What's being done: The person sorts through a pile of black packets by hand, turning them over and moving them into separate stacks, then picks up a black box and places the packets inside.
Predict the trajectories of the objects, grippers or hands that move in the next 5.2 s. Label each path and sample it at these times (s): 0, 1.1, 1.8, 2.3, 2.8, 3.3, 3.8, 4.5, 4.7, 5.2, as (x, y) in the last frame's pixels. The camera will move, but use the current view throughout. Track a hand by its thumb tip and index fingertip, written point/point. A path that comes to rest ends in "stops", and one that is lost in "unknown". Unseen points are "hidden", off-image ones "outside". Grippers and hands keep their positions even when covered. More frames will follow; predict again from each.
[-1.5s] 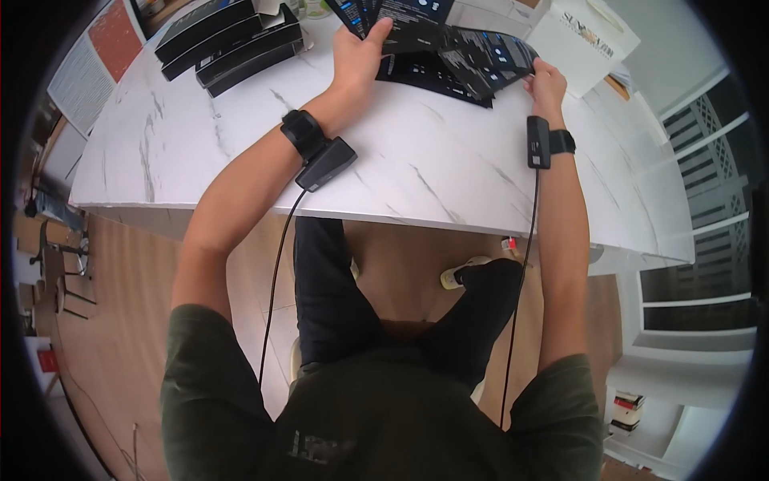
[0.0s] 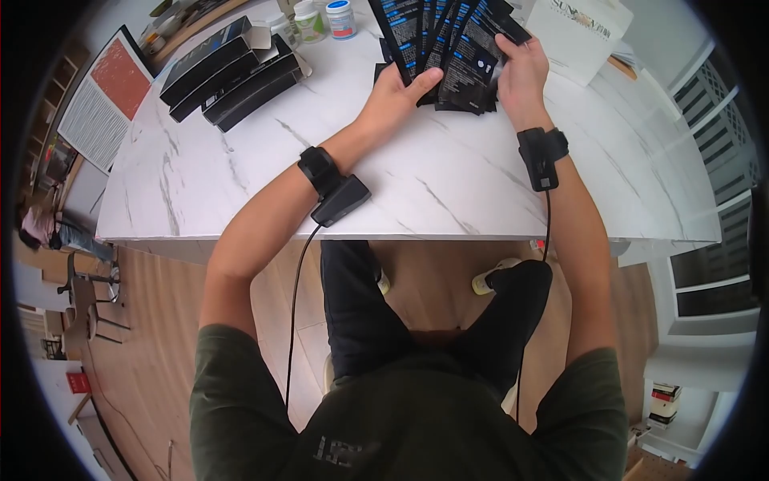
bunch of black packets: (445, 42) (443, 66) (441, 65) (441, 67) (438, 66) (439, 66) (441, 48) (448, 38) (439, 27) (423, 23)
left hand: (439, 74)/(442, 67) (442, 83)/(438, 64) (441, 85)/(443, 73) (440, 84)/(445, 72) (439, 83)/(443, 72) (441, 85)/(443, 73) (440, 84)/(439, 75) (435, 68)/(450, 67) (431, 65)/(440, 61) (415, 52)/(420, 48)
right hand: (499, 35)/(510, 25) (451, 48)/(450, 34) unknown

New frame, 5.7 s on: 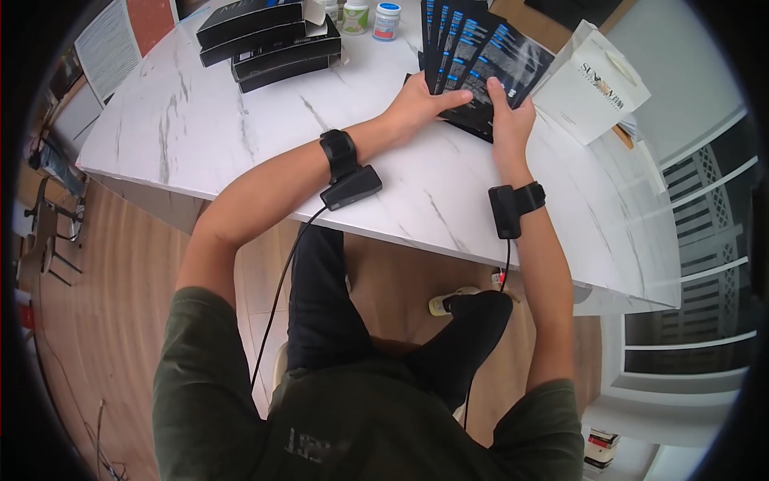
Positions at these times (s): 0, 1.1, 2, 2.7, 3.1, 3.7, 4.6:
bunch of black packets: (483, 54) (465, 71) (492, 64) (475, 47) (485, 61) (476, 57) (469, 57)
left hand: (465, 92)/(468, 84) (461, 109)/(457, 93) (462, 96)/(466, 88) (465, 88)/(465, 79) (467, 84)/(474, 89) (459, 75)/(460, 78) (445, 67)/(448, 72)
right hand: (494, 78)/(499, 76) (394, 339)/(394, 338) (417, 322)/(402, 308) (511, 67)/(499, 59) (497, 84)/(490, 76) (495, 85)/(488, 86) (506, 81)/(498, 86)

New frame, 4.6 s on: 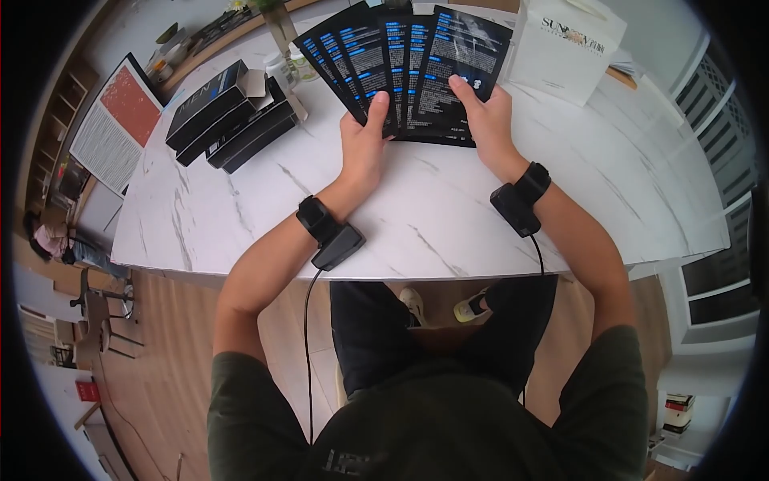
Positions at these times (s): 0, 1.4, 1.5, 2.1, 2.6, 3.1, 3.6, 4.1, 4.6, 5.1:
bunch of black packets: (406, 70) (414, 78) (410, 78) (391, 77) (388, 80) (392, 87) (392, 76) (392, 77) (398, 92) (420, 75)
left hand: (382, 93)/(393, 94) (406, 104)/(417, 99) (400, 101)/(408, 95) (390, 96)/(396, 89) (386, 94)/(396, 91) (375, 92)/(394, 91) (391, 98)/(393, 94) (364, 88)/(377, 84) (371, 97)/(398, 104) (385, 92)/(406, 104)
right hand: (455, 78)/(454, 85) (455, 86)/(454, 91) (460, 82)/(460, 87) (458, 84)/(462, 74) (448, 93)/(445, 88) (440, 102)/(437, 87) (462, 85)/(457, 79) (481, 73)/(474, 69) (440, 108)/(432, 100) (468, 80)/(460, 73)

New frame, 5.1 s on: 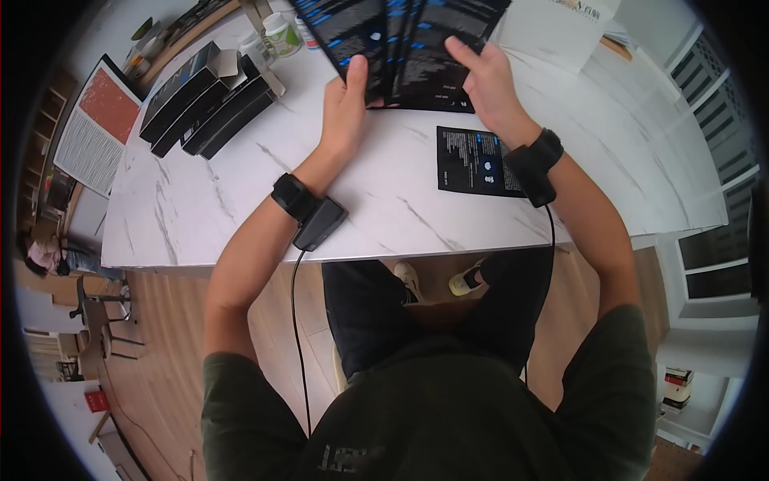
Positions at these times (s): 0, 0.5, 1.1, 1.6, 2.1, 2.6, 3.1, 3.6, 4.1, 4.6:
bunch of black packets: (399, 38) (376, 48) (408, 62) (386, 64) (382, 67) (405, 45) (480, 1) (519, 72) (438, 105) (438, 105)
single black packet: (483, 162) (483, 162) (483, 162) (483, 162) (483, 162) (483, 162) (483, 162) (479, 169) (474, 160) (413, 54)
left hand: (361, 57)/(386, 70) (398, 76)/(403, 72) (415, 96)/(408, 84) (410, 89)/(402, 70) (398, 78)/(396, 68) (407, 87)/(414, 81) (435, 134)/(446, 112) (435, 173)/(455, 144) (428, 133)/(439, 117) (353, 58)/(352, 47)
right hand: (453, 41)/(444, 34) (419, 71)/(420, 44) (424, 72)/(428, 46) (414, 89)/(418, 46) (403, 106)/(402, 69) (422, 71)/(428, 46) (527, 14)/(520, 2) (570, 59)/(568, 48) (492, 139)/(476, 101) (483, 26)/(467, 37)

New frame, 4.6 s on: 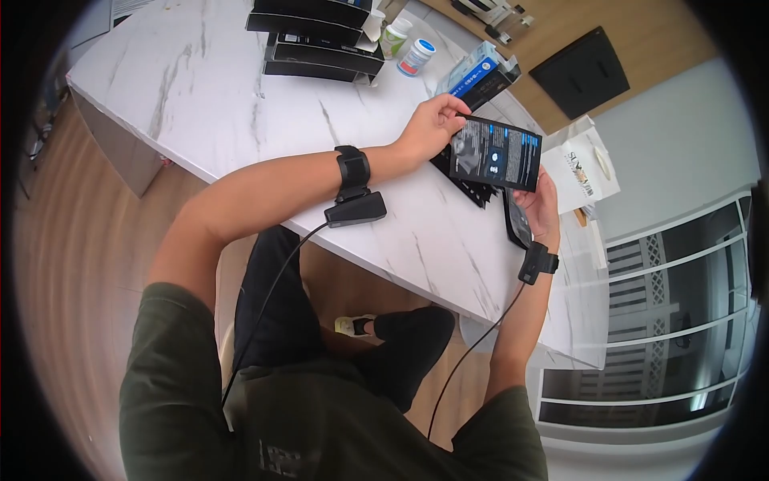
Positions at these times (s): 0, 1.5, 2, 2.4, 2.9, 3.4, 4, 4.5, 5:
single black packet: (495, 153) (483, 139) hidden hidden hidden hidden hidden hidden hidden
bunch of black packets: hidden (477, 144) (508, 133) (512, 156) (501, 125) (491, 128) (476, 117) (477, 110) (484, 113)
left hand: (466, 123)/(469, 116) (448, 151)/(459, 128) (462, 135)/(457, 110) (485, 149)/(494, 166) (481, 149)/(484, 148) (477, 123)/(479, 127) (475, 110)/(479, 111) (468, 116)/(466, 99) (466, 108)/(463, 110)
right hand: (542, 170)/(525, 167) (508, 150)/(511, 154) (534, 149)/(537, 144) (542, 144)/(546, 134) (493, 144)/(500, 136) (535, 151)/(531, 148) (490, 146)/(487, 144) (525, 153)/(519, 146) (531, 152)/(524, 149)

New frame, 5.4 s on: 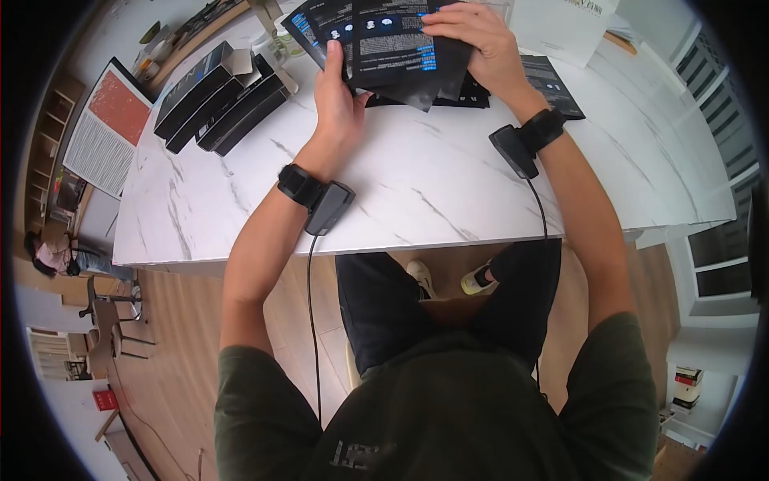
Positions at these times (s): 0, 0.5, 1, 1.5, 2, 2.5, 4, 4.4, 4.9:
bunch of black packets: (384, 46) (355, 38) (376, 36) (373, 42) (350, 40) (379, 47) (410, 98) (392, 86) (383, 80)
left hand: (343, 45)/(363, 44) (354, 47)/(351, 42) (371, 51)/(372, 46) (375, 55)/(371, 47) (339, 43)/(349, 40) (350, 48)/(367, 47) (403, 70)/(399, 63) (383, 52)/(376, 45) (366, 46)/(357, 39)
right hand: (443, 37)/(433, 26) (501, 5)/outside (431, 38)/(428, 36) (446, 28)/(440, 24) (486, 9)/(482, 5) (429, 37)/(425, 36) (414, 57)/(420, 38) (410, 64)/(414, 36) (397, 74)/(400, 52)

